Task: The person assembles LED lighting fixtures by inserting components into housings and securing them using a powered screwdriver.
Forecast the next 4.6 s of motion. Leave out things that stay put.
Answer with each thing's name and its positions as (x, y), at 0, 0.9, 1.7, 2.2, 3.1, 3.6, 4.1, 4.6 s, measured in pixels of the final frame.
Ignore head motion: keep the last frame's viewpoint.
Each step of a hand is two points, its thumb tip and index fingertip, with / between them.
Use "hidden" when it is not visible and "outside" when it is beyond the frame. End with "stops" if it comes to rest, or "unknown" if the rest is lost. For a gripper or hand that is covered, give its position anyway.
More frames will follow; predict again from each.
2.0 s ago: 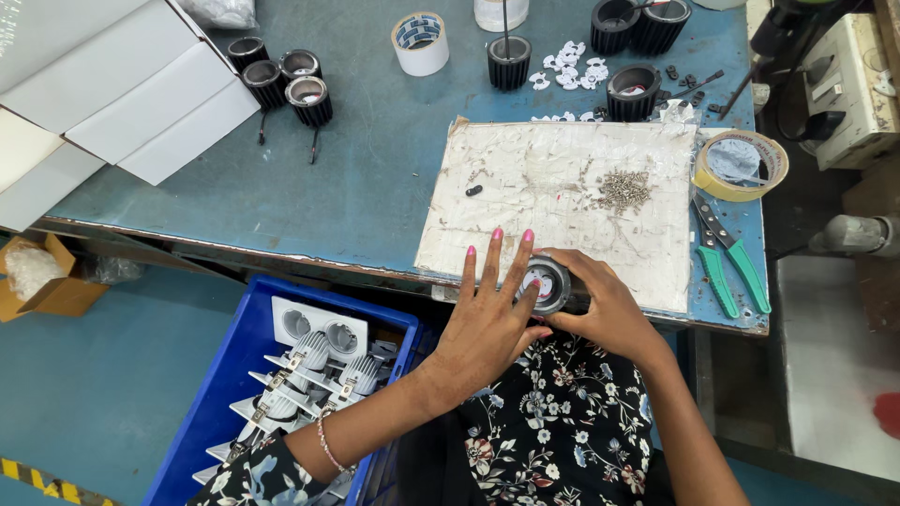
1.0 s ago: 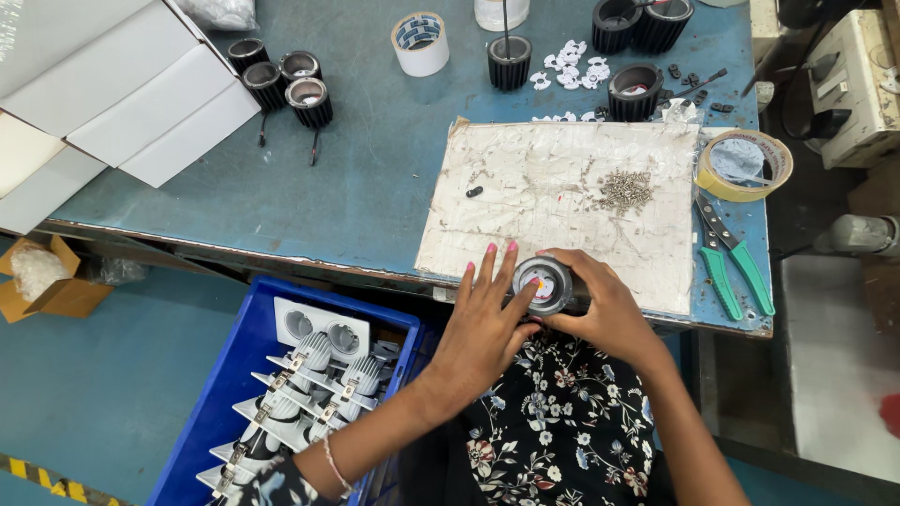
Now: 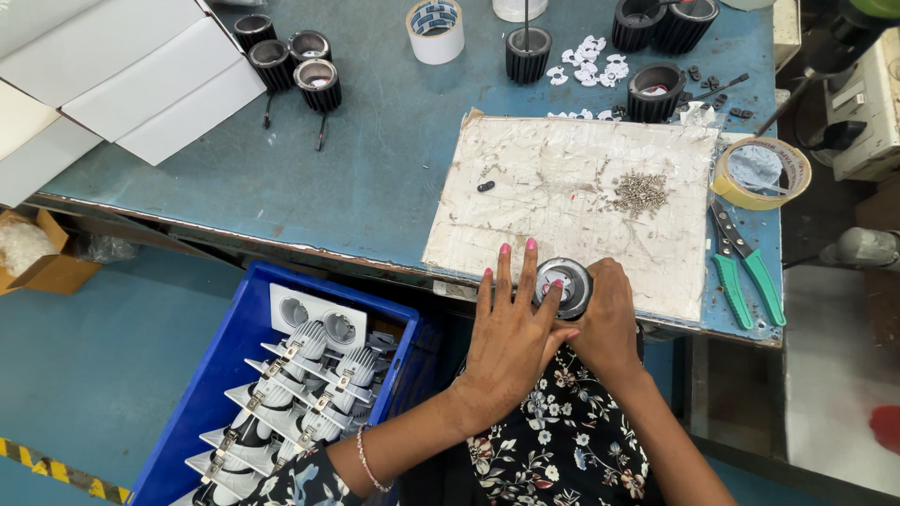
left hand: (575, 337)/(554, 283) (556, 326)/(558, 282) (554, 320)/(557, 280) (551, 319)/(556, 280) (531, 321)/(548, 291) stops
right hand: (549, 308)/(585, 276) (542, 321)/(586, 274) (544, 310)/(586, 275) (605, 291)/(595, 260) (586, 240)/(595, 234) (709, 184)/(707, 176) (532, 178)/(530, 170) (515, 173)/(526, 171)

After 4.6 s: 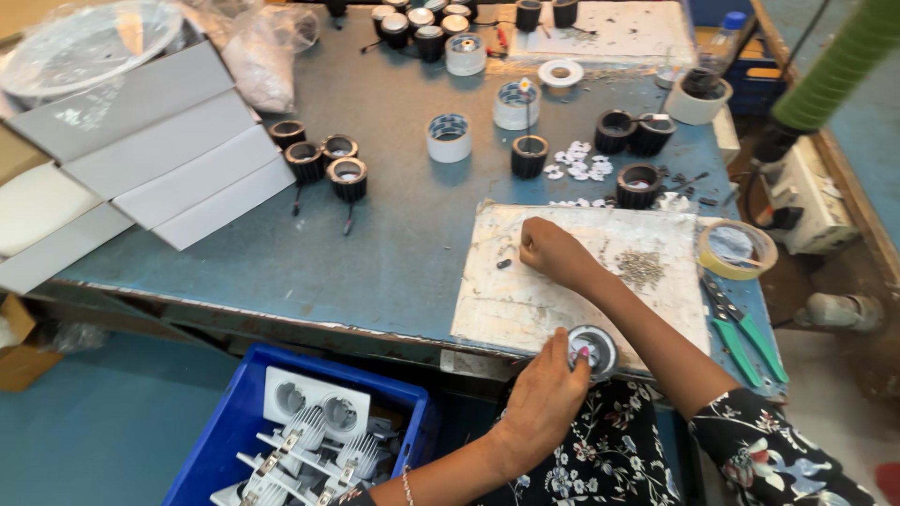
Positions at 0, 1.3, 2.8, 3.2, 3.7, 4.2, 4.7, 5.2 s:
black finned lamp housing: (591, 353) (584, 351) (589, 349) (590, 345) (592, 345) (593, 342) (590, 334) (578, 309)
green powered screwdriver: (832, 73) (832, 73) (831, 135) (753, 251) (701, 254) (700, 262) (710, 240) (801, 308)
left hand: (563, 382)/(573, 355) (582, 387)/(575, 352) (583, 378)/(575, 354) (569, 372)/(573, 348) (570, 371)/(571, 348) (571, 371)/(572, 352) (573, 370)/(575, 352) (580, 346)/(571, 323)
right hand: (522, 248)/(533, 246) (716, 197)/(718, 195) (870, 105)/(821, 117) (840, 224)/(749, 228) (761, 282)/(686, 246) (760, 286)/(690, 255) (766, 261)/(686, 234) (855, 285)/(877, 310)

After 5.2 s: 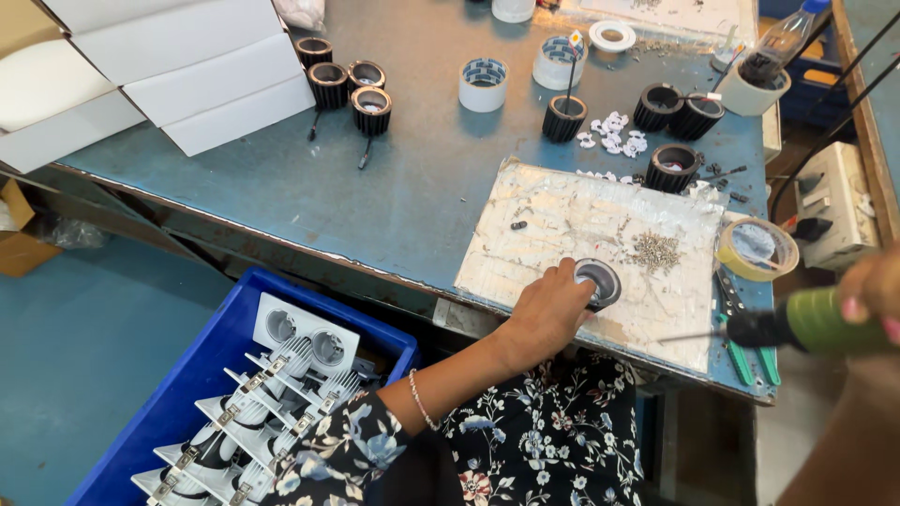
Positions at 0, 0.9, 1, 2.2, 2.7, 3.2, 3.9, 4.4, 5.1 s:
black finned lamp housing: (595, 284) (582, 290) (582, 290) (582, 290) (582, 290) (582, 290) (582, 290) (598, 292) (630, 319)
green powered screwdriver: (830, 320) (817, 361) (821, 354) outside outside outside outside outside outside
left hand: (589, 320)/(584, 297) (499, 191)/(497, 186) (502, 189)/(501, 184) (574, 393)/(574, 355) (572, 388)/(570, 353) (571, 390)/(567, 353) (607, 404)/(604, 356) (589, 322)/(618, 247) (626, 356)/(625, 303)
right hand: (897, 306)/outside outside/(877, 320) outside/(872, 321) outside/(871, 323) outside/(847, 323) outside/(839, 314) outside/(840, 289) outside outside/(890, 299)

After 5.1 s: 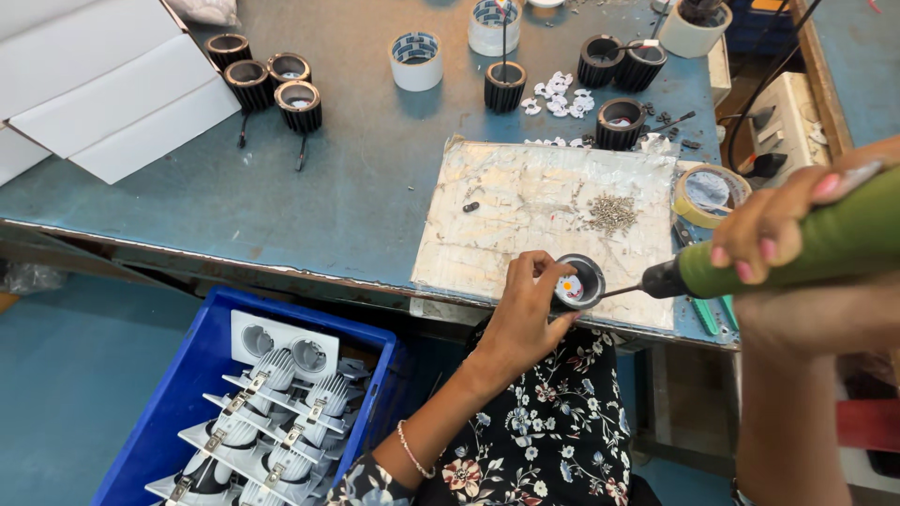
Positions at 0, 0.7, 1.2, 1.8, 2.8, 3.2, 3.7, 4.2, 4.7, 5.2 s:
green powered screwdriver: (802, 242) (764, 216) (761, 214) (742, 217) (730, 184) (733, 186) (728, 178) (739, 176) (736, 201) (732, 193)
left hand: (575, 319)/(567, 268) (574, 327)/(568, 296) (567, 322)/(568, 286) stops
right hand: outside/(788, 231) (828, 231)/(734, 204) (830, 232)/(732, 203) (825, 215)/(728, 203) (746, 209)/(683, 190) (738, 212)/(674, 199) (726, 200)/(674, 188) (767, 195)/(702, 181) (755, 206)/(714, 194) (763, 212)/(708, 193)

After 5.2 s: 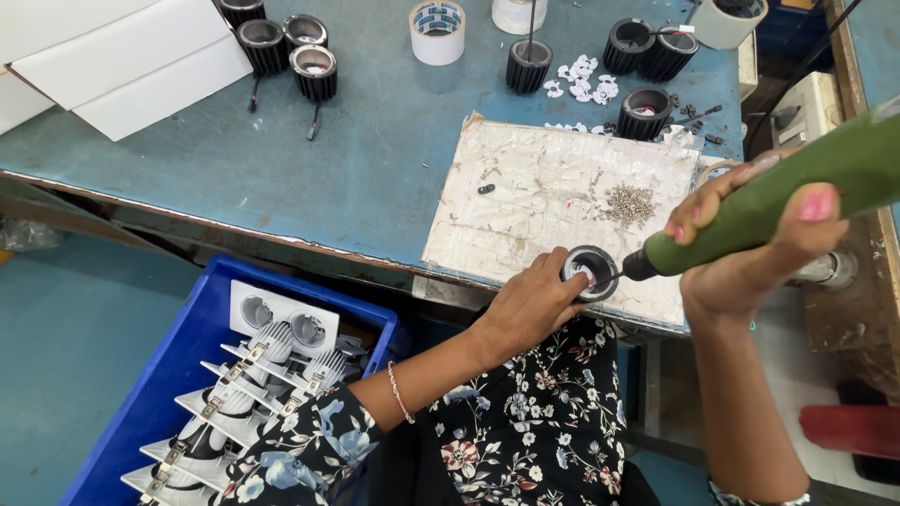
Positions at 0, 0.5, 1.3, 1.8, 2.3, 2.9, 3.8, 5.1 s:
black finned lamp housing: (591, 274) (590, 281) (593, 286) (593, 289) (593, 288) (589, 292) (550, 257) (579, 275)
green powered screwdriver: (776, 197) (779, 184) (765, 181) (755, 180) (744, 162) (830, 196) (889, 162) (889, 162)
left hand: (581, 313)/(584, 277) (612, 316)/(578, 246) (594, 320)/(589, 256) (596, 321)/(592, 258) (593, 324)/(591, 255) (595, 320)/(596, 259) (538, 249)/(561, 225) (595, 308)/(579, 228)
right hand: (818, 217)/(753, 195) (850, 203)/(752, 184) (822, 202)/(720, 185) (831, 227)/(708, 175) (766, 196)/(662, 179) outside/(832, 142) (642, 239)/(627, 257) (602, 272)/(608, 259)

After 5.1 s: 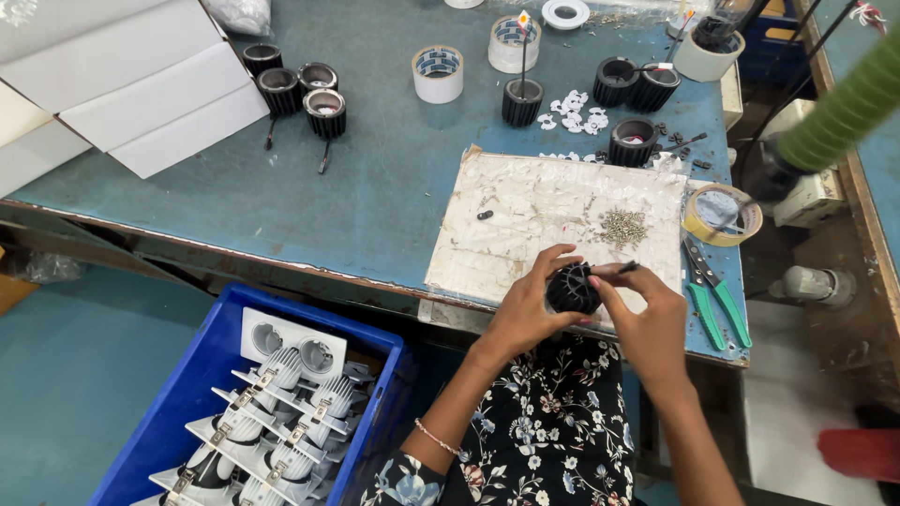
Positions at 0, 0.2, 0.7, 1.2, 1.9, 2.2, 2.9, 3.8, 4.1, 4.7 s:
small black plastic clip: (485, 215) (485, 215) (485, 215) (486, 215) (572, 221) (600, 266) (587, 274) hidden hidden hidden
left hand: (589, 322)/(570, 245) (583, 317)/(578, 258) (580, 313)/(591, 281) (584, 318)/(590, 285) (582, 315)/(588, 282) (582, 315)/(585, 286) (577, 294)/(587, 266) (578, 288)/(583, 278) stops
right hand: (594, 287)/(599, 273) (589, 301)/(598, 289) (599, 319)/(595, 304) (494, 216)/(492, 207) (579, 226)/(581, 213) (609, 275)/(613, 264) (599, 294)/(595, 281) (508, 222)/(498, 215) (506, 229)/(510, 222) (770, 240)/(765, 231)

